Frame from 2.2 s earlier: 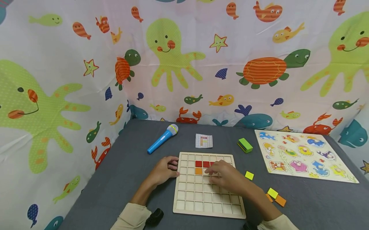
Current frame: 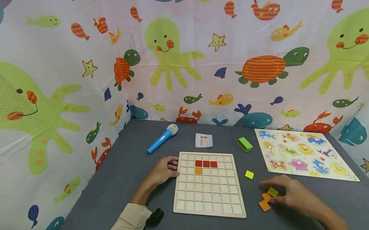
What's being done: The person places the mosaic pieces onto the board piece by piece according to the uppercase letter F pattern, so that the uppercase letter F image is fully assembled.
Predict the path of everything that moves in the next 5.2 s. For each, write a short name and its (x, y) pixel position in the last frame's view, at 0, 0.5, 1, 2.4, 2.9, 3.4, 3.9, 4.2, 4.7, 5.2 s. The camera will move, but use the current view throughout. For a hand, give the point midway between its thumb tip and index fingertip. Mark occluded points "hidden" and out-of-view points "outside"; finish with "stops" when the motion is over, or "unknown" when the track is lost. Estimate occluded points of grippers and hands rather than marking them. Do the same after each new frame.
orange square tile: (266, 197) (266, 197) (267, 196) (247, 185) (232, 182) (224, 182) (215, 180) (209, 178) (203, 178) (199, 177)
right hand: (265, 190) (263, 193) (264, 193) (243, 185) (230, 182) (221, 181) (213, 179) (208, 178) (203, 178) (199, 177)

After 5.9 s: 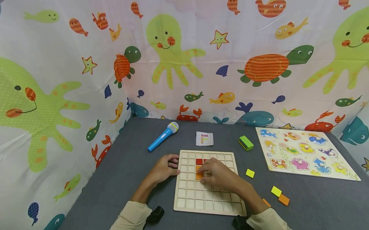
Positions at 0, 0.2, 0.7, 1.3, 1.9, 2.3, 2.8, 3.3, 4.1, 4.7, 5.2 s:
orange square tile: (284, 200) (284, 200) (284, 200) (284, 200) (284, 200) (284, 200) (284, 200) (284, 200) (285, 195) (275, 188) (256, 183)
right hand: (200, 176) (201, 175) (209, 176) (226, 178) (248, 179) (266, 183) (277, 188) (280, 193) (282, 192) (273, 185) (254, 183)

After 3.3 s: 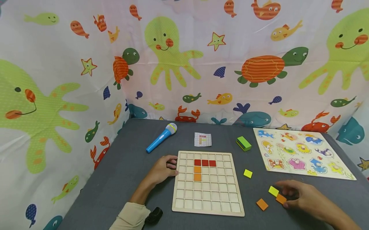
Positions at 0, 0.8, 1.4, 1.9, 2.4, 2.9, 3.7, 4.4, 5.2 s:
orange square tile: (281, 199) (282, 194) (272, 187) (253, 183) (235, 181) (223, 181) (209, 183) (201, 184) (198, 185)
right hand: (277, 193) (279, 191) (270, 185) (252, 183) (234, 181) (222, 180) (208, 183) (200, 184) (198, 184)

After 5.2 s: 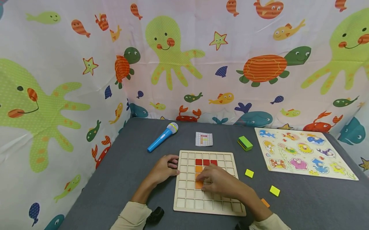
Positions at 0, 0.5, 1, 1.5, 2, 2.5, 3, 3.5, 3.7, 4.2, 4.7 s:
orange square tile: (266, 203) (266, 203) (266, 203) (266, 203) (266, 203) (266, 203) (264, 205) (265, 206) (266, 206) (262, 203) (249, 199)
right hand: (200, 183) (207, 182) (222, 181) (239, 185) (250, 190) (256, 195) (259, 199) (262, 201) (262, 201) (259, 201) (246, 198)

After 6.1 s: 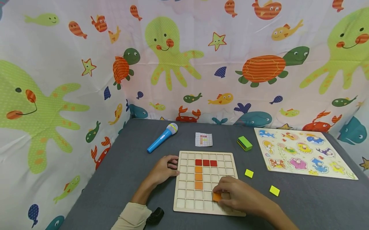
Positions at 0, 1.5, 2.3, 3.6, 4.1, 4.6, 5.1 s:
orange square tile: (217, 197) (199, 193) stops
right hand: (215, 197) (199, 193) (206, 189) (240, 174) (246, 172) stops

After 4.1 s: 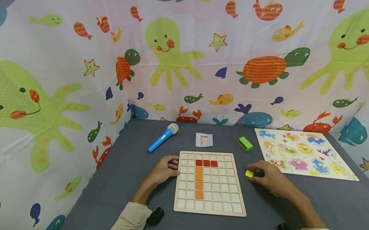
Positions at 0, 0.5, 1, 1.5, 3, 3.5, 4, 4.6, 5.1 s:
yellow square tile: (249, 173) (249, 174) (250, 174) (245, 172) (213, 176) (209, 177) stops
right hand: (247, 172) (248, 174) (248, 175) (244, 172) (213, 175) (209, 177) (208, 177) (210, 175) (220, 172)

